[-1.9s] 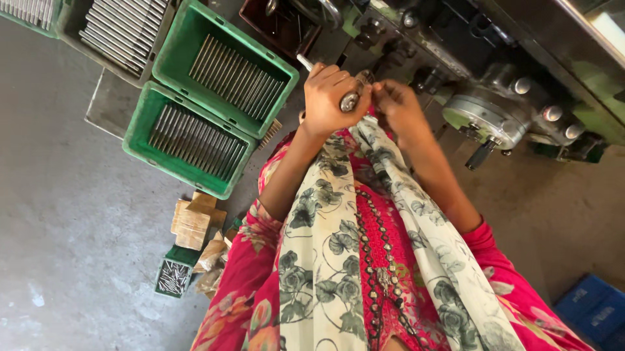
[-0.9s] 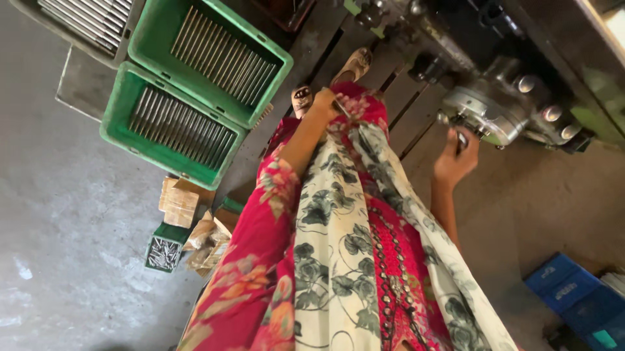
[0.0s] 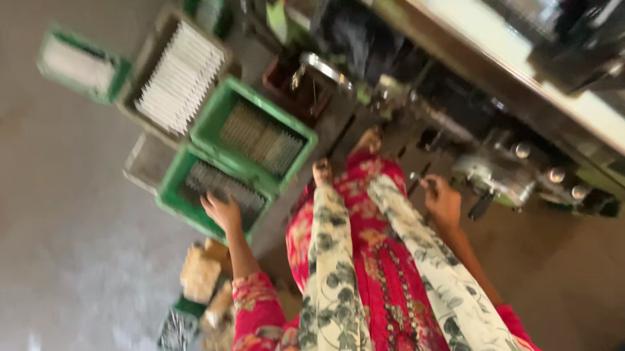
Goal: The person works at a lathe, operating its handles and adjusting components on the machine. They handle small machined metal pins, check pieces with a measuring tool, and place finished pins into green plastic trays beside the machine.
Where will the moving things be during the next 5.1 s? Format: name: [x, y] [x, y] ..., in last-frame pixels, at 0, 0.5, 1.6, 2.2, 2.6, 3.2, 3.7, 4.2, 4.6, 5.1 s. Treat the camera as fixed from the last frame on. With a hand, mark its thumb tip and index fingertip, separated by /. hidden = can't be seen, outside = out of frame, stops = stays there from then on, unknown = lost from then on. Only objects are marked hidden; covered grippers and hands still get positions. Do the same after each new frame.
steel pin: hidden hidden [352, 125] [354, 139] [356, 149] [391, 146] [465, 98] [546, 45] outside outside
metal lathe dog clamp: [421, 181] [413, 175] [377, 119] [378, 180] [363, 122] [413, 111] [499, 58] [596, 4] outside outside
left hand: [232, 188]/[205, 182] [253, 194]/[251, 176] [357, 120]/[362, 109] [385, 180]/[383, 169] [379, 127]/[374, 127] [417, 112]/[415, 111] [517, 77]/[495, 77] [617, 3]/[561, 31] outside outside
right hand: [424, 184]/[429, 179] [412, 176]/[417, 171] [376, 120]/[378, 116] [371, 176]/[371, 184] [410, 141]/[406, 143] [434, 132]/[441, 117] [526, 83]/[550, 81] outside outside outside

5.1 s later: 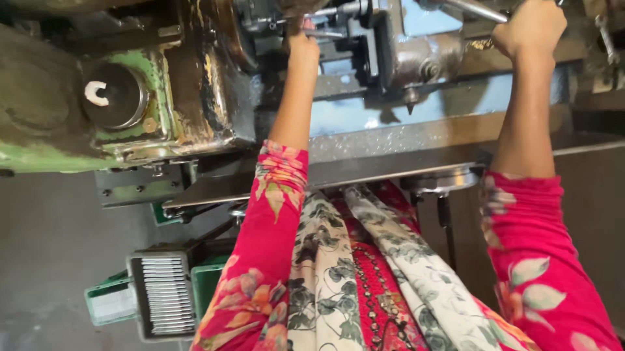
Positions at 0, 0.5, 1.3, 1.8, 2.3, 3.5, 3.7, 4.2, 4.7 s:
steel pin: [322, 34] [318, 30] [312, 23] hidden hidden hidden hidden hidden hidden
steel pin: [314, 14] [312, 23] [307, 36] [308, 42] [309, 48] [322, 182] [321, 206] [304, 225] [294, 286]
metal lathe dog clamp: hidden hidden [279, 43] [280, 44] [282, 45] [318, 132] [307, 152] [275, 185] [300, 230]
flat metal snap gauge: hidden hidden hidden hidden hidden [344, 206] [360, 196] [344, 229] [327, 272]
right hand: [508, 26]/[516, 23] [507, 37]/[506, 32] [515, 28]/[513, 23] unknown

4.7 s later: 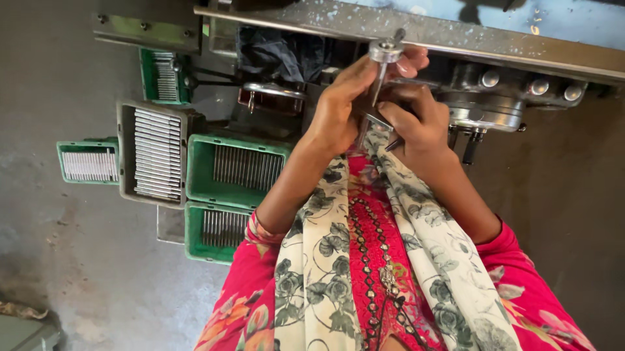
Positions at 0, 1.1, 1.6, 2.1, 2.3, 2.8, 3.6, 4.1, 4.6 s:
steel pin: [373, 99] [250, 116] [261, 181] [249, 197] [268, 189] [293, 183] [286, 207] [286, 218] [289, 208]
metal lathe dog clamp: [386, 50] [223, 85] [237, 161] [223, 190] [242, 178] [266, 169] [258, 200] [257, 216] [260, 204]
flat metal snap gauge: [384, 127] [427, 147] hidden hidden hidden hidden hidden hidden hidden
left hand: [367, 63]/[399, 76] [241, 97]/[240, 76] [243, 147]/[246, 168] [235, 175]/[234, 191] [253, 164]/[252, 184] [277, 159]/[278, 177] [274, 188]/[276, 203] [275, 203]/[278, 219] [277, 192]/[279, 208]
right hand: [380, 118]/[382, 104] [436, 130]/[431, 123] unknown

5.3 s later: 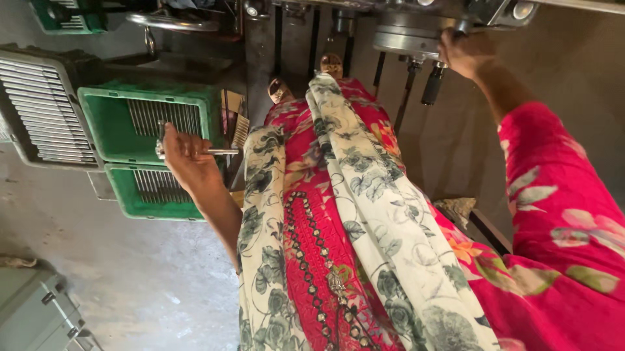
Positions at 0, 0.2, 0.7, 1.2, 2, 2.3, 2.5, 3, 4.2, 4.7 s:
steel pin: [200, 151] [200, 154] [200, 150] [199, 144] [215, 120] [221, 98] [217, 83] [233, 101] [224, 106] [216, 113]
metal lathe dog clamp: [161, 145] [161, 149] [161, 143] [160, 132] [188, 99] [197, 81] [210, 77] [236, 93] [323, 11] [321, 19]
feed handwheel with handles: [418, 41] [418, 41] [411, 48] [407, 51] [407, 43] [412, 33] stops
left hand: [183, 130]/[189, 150] [181, 131]/[187, 151] [177, 126]/[184, 147] [175, 121]/[181, 141] [207, 92]/[199, 93] [206, 54]/[216, 71] [215, 45]/[225, 63] [236, 65]/[224, 93] [180, 92]/[227, 70] [167, 98]/[211, 116]
right hand: [436, 38]/[448, 35] [452, 15]/[462, 16] [443, 29]/[456, 27] [439, 41]/[455, 37] [404, 54]/[414, 57] [270, 51]/[275, 58] [251, 44]/[246, 61] [247, 46]/[255, 64] [320, 9]/[329, 6] [327, 18]/[337, 15]

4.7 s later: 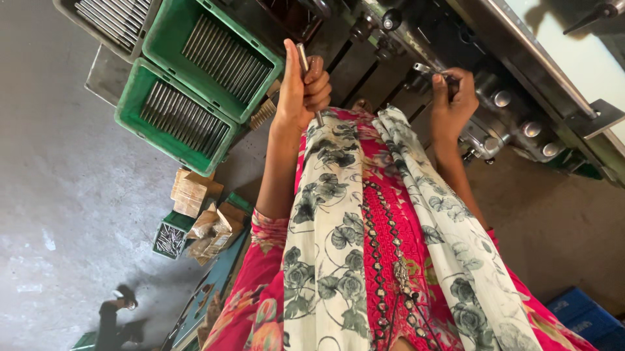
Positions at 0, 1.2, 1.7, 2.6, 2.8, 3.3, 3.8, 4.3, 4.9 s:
metal lathe dog clamp: [432, 72] [448, 120] [423, 103] [413, 113] [398, 120] [407, 128] [405, 137] [401, 137] [395, 132]
left hand: [284, 43]/[303, 83] [295, 37]/[299, 44] [274, 90]/[280, 87] [221, 131]/[226, 115] [219, 131]/[226, 120] [219, 125]/[195, 96] [175, 103]/[170, 87] [186, 116]/[181, 105] [217, 134]/[219, 133]
right hand: [438, 74]/[444, 77] [449, 122]/[455, 122] [425, 104]/[431, 103] [417, 119]/[419, 115] [400, 124]/[406, 124] [410, 135]/[413, 134] [407, 144]/[412, 143] [403, 143]/[409, 143] [399, 139]/[403, 137]

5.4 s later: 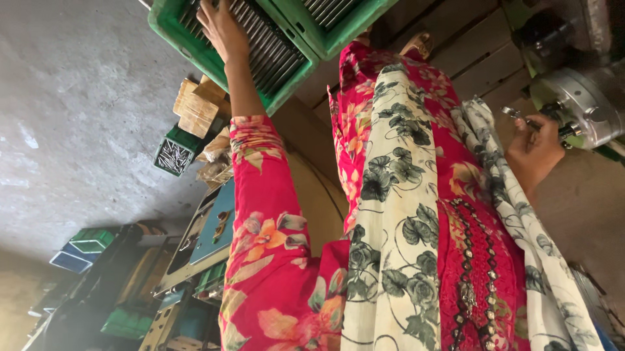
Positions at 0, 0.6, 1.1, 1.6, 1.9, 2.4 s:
steel pin: hidden [210, 10] [370, 8] [438, 50] [518, 67] hidden
metal lathe dog clamp: [520, 117] [509, 120] [497, 64] [511, 30] [531, 53] [610, 29]
left hand: [227, 10]/outside [234, 10]/outside outside outside/[496, 4] [549, 65]/[558, 43] outside
right hand: [521, 124]/[526, 124] [510, 127]/[517, 127] [502, 73]/[511, 69] [504, 42]/[520, 39] [532, 61]/[506, 66] [592, 36]/[566, 56]

